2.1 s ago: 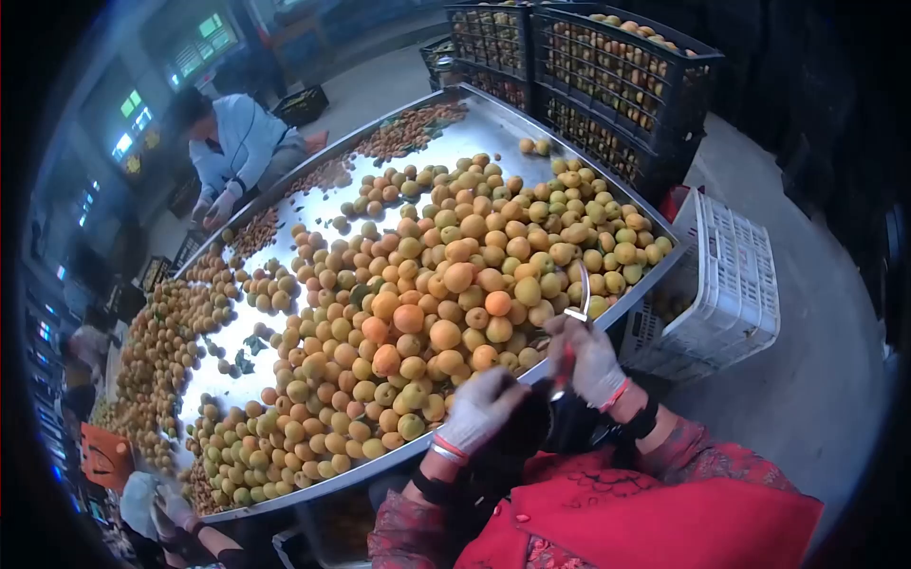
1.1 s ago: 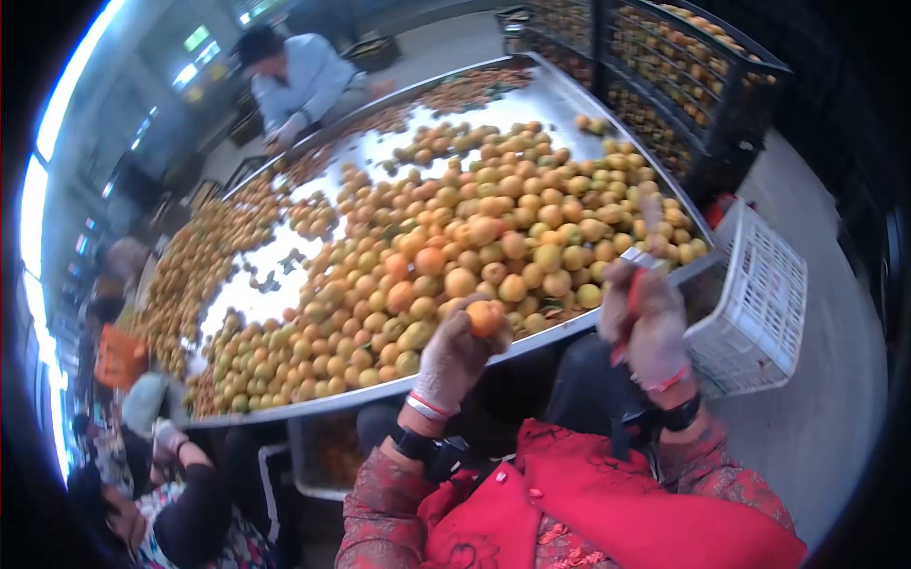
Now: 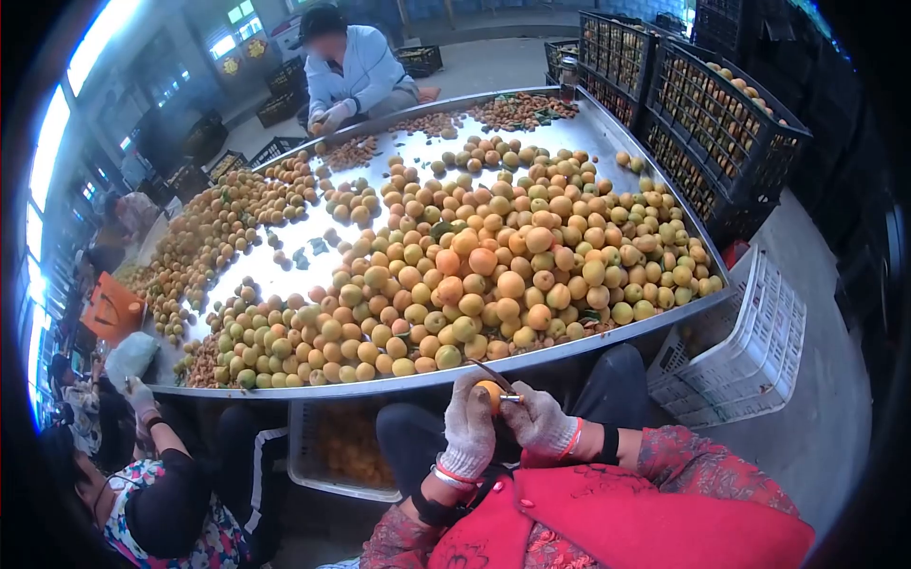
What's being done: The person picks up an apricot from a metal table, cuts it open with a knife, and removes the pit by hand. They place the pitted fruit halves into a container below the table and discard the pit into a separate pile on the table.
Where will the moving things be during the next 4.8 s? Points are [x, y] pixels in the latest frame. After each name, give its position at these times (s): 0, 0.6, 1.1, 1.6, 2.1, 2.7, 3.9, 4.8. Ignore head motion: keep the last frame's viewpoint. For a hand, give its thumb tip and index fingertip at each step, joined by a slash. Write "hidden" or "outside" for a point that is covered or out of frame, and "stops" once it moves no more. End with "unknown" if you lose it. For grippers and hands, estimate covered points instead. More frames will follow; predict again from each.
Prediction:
curved knife with red handle: [508, 393] [516, 377] [510, 398] [511, 395] [511, 386] [510, 384] [508, 384] [527, 362]
orange apricot: [487, 397] [466, 376] [470, 373] [479, 373] [491, 366] [494, 368] [475, 365] [498, 375]
left hand: [478, 390]/[489, 378] [444, 377]/[469, 347] [471, 376]/[472, 347] [494, 386]/[478, 346] [471, 361]/[501, 349] [471, 350]/[489, 335] [471, 363]/[484, 343] [489, 387]/[498, 359]
right hand: [499, 407]/[506, 406] [513, 390]/[513, 399] [500, 416]/[516, 408] [501, 413]/[516, 403] [500, 401]/[511, 388] [500, 396]/[513, 382] [499, 404]/[498, 372] [526, 374]/[511, 372]

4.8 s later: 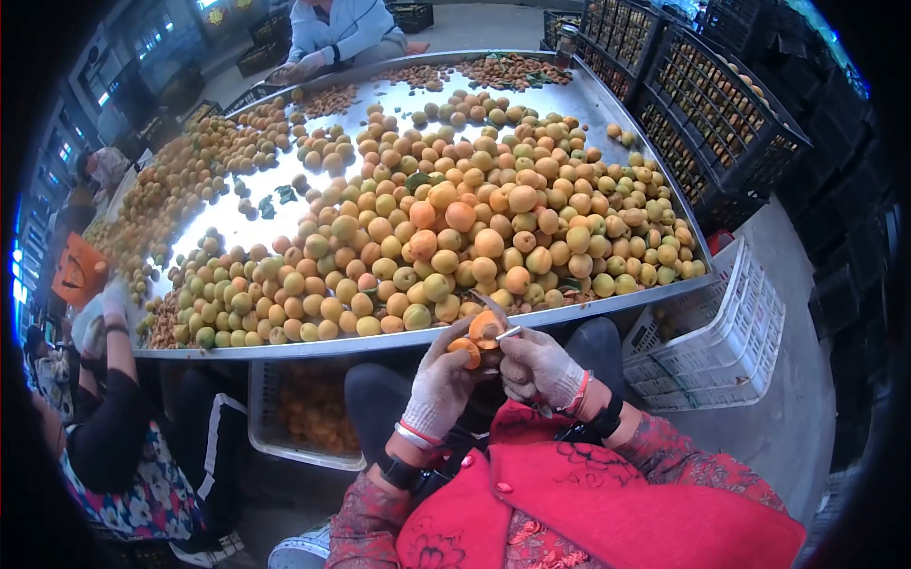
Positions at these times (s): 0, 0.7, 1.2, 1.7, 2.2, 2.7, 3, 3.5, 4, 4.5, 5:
curved knife with red handle: [507, 329] [547, 272] [540, 284] [563, 292] [521, 356] [518, 346] [518, 334] [533, 324] [524, 318] [503, 327] [494, 362]
orange apricot: [477, 341] [471, 359] [474, 357] [500, 359] [499, 370] [421, 380] hidden hidden hidden hidden hidden
red-blushed apricot: [423, 243] [423, 243] [423, 243] [423, 243] [423, 243] [423, 243] [423, 243] [418, 242] [413, 240] [426, 318] [471, 365]
left hand: [465, 354]/[474, 323] [460, 360]/[463, 349] [470, 359]/[466, 346] [497, 358]/[491, 344] [501, 365]/[500, 357] [416, 379]/[411, 370] [289, 382]/[273, 373] [413, 255]/[420, 226] [422, 252]/[412, 227] [422, 331]/[434, 292] [442, 356]/[475, 332]
right hand: [505, 342]/[488, 339] [517, 271]/[512, 268] [507, 283]/[500, 284] [525, 306]/[528, 308] [513, 367]/[510, 350] [508, 355]/[509, 337] [509, 352]/[510, 339] [527, 341]/[533, 337] [521, 334]/[518, 335] [496, 345]/[492, 350] [495, 383]/[498, 372]

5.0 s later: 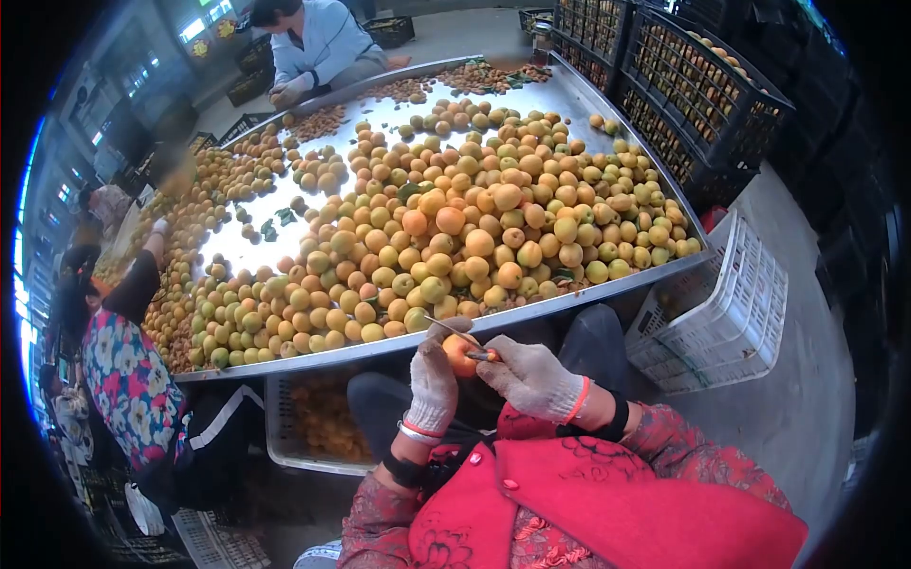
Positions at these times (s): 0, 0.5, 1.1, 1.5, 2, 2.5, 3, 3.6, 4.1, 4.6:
curved knife with red handle: [481, 350] [490, 351] [480, 330] [488, 346] [495, 344] [503, 340] [508, 337] [505, 340] stops
red-blushed apricot: [461, 354] [475, 355] [446, 335] [446, 326] [460, 319] [480, 311] [477, 309] [476, 309] [485, 312] [487, 319]
left hand: [429, 345]/[464, 324] [455, 338]/[470, 336] [400, 318]/[447, 313] [392, 312]/[443, 302] [413, 306]/[460, 298] [450, 296]/[498, 295] [436, 288]/[488, 290] [440, 301]/[477, 294] [464, 304]/[488, 288] [470, 302]/[496, 307]
right hand: [483, 369]/[486, 359] [484, 369]/[493, 366] [480, 339]/[482, 365] [484, 366]/[495, 360] [483, 358]/[495, 350] [489, 352]/[497, 327] [497, 352]/[505, 332] [496, 353]/[503, 336] [498, 354]/[502, 329] [496, 351]/[487, 368]

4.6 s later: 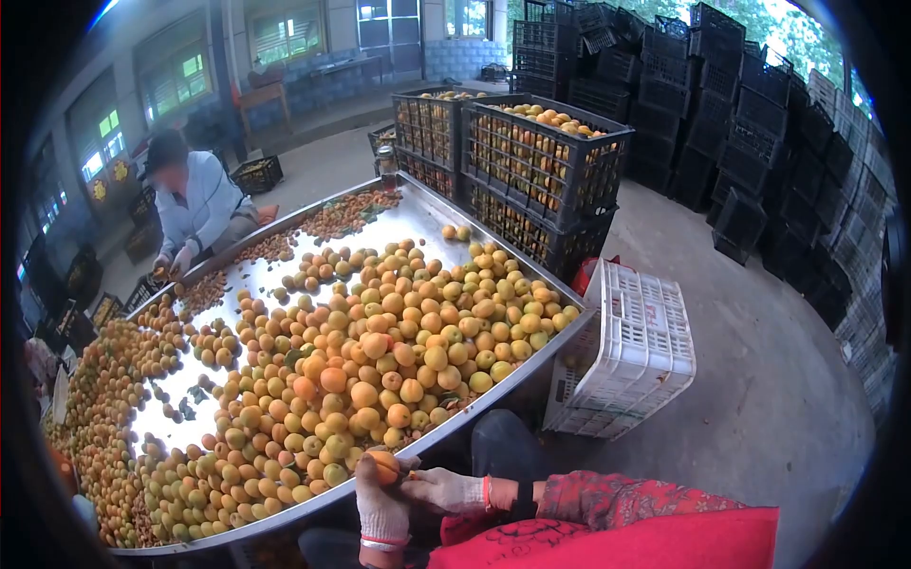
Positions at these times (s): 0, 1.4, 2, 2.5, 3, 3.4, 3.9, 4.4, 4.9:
curved knife with red handle: [406, 478] [414, 480] [418, 488] [420, 481] [422, 474] [407, 474] [373, 501] [419, 505] [391, 429]
red-blushed apricot: [380, 467] [388, 475] [397, 483] [406, 480] [398, 483] [389, 477] [359, 505] [345, 503] [365, 499]
left hand: [358, 458]/[385, 454] [389, 474]/[387, 453] [392, 484]/[390, 465] [414, 487]/[409, 466] [394, 491]/[392, 468] [315, 516]/[322, 506] [357, 513]/[348, 489] [335, 505]/[345, 490] [378, 503]/[358, 479]
right hand: [402, 487]/[403, 502] [414, 493]/[418, 507] [410, 501]/[397, 464] [415, 503]/[398, 469] [410, 497]/[398, 475] [399, 499]/[396, 485] [373, 529]/[363, 513] [413, 523]/[402, 517] [363, 430]/[355, 420]

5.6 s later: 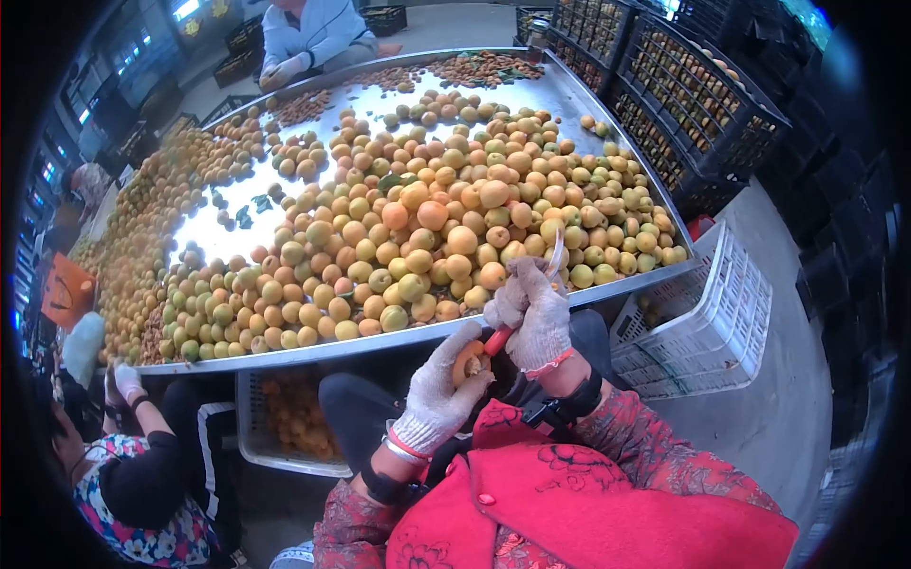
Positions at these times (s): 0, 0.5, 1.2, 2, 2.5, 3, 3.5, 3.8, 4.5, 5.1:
curved knife with red handle: [545, 282] [554, 310] [490, 342] [556, 285] [534, 292] [472, 327] [445, 367] [440, 375] [462, 340] [456, 361]
red-blushed apricot: [471, 364] [511, 367] [467, 384] hidden hidden hidden hidden hidden hidden hidden
round orange apricot: [394, 215] [394, 215] [394, 215] [394, 215] [388, 226] [426, 351] [412, 387] [413, 391] [436, 368] [430, 370]
left hand: [488, 378]/[475, 330] [513, 375]/[522, 339] [482, 392]/[477, 374] [410, 224]/[385, 203] [402, 235]/[389, 205] [426, 373]/[423, 322] [390, 394]/[414, 361] [379, 371]/[420, 369] [438, 369]/[438, 341] [403, 354]/[428, 347]
right hand: [521, 260]/[525, 267] [554, 278]/[552, 293] [497, 364]/[495, 353] [565, 280]/[529, 287] [537, 308]/[517, 324] [470, 342]/[460, 342] [448, 381]/[445, 387] [444, 390]/[446, 395] [455, 365]/[453, 358] [455, 376]/[463, 379]

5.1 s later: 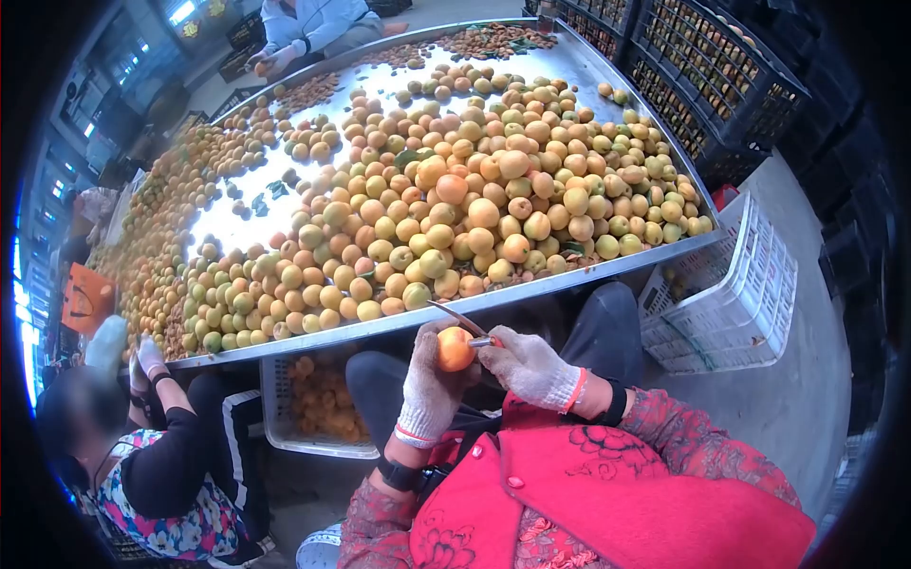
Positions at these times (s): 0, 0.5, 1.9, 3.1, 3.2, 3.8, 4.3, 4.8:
curved knife with red handle: [480, 339] [480, 342] [495, 339] [502, 331] [500, 330] [500, 327] [499, 330] [507, 338]
round orange apricot: [454, 349] [447, 356] [447, 315] [466, 308] [467, 307] [469, 303] [462, 305] [462, 317]
left hand: [425, 333]/[451, 325] [437, 341]/[455, 329] [462, 333]/[448, 289] [426, 296]/[470, 285] [430, 297]/[473, 286] [436, 299]/[480, 282] [439, 291]/[476, 284] [462, 315]/[477, 291]
right hand: [480, 354]/[488, 357] [474, 362]/[476, 363] [490, 363]/[504, 356] [496, 349]/[503, 337] [492, 349]/[504, 339] [491, 346]/[503, 335] [492, 346]/[494, 341] [502, 356]/[513, 333]

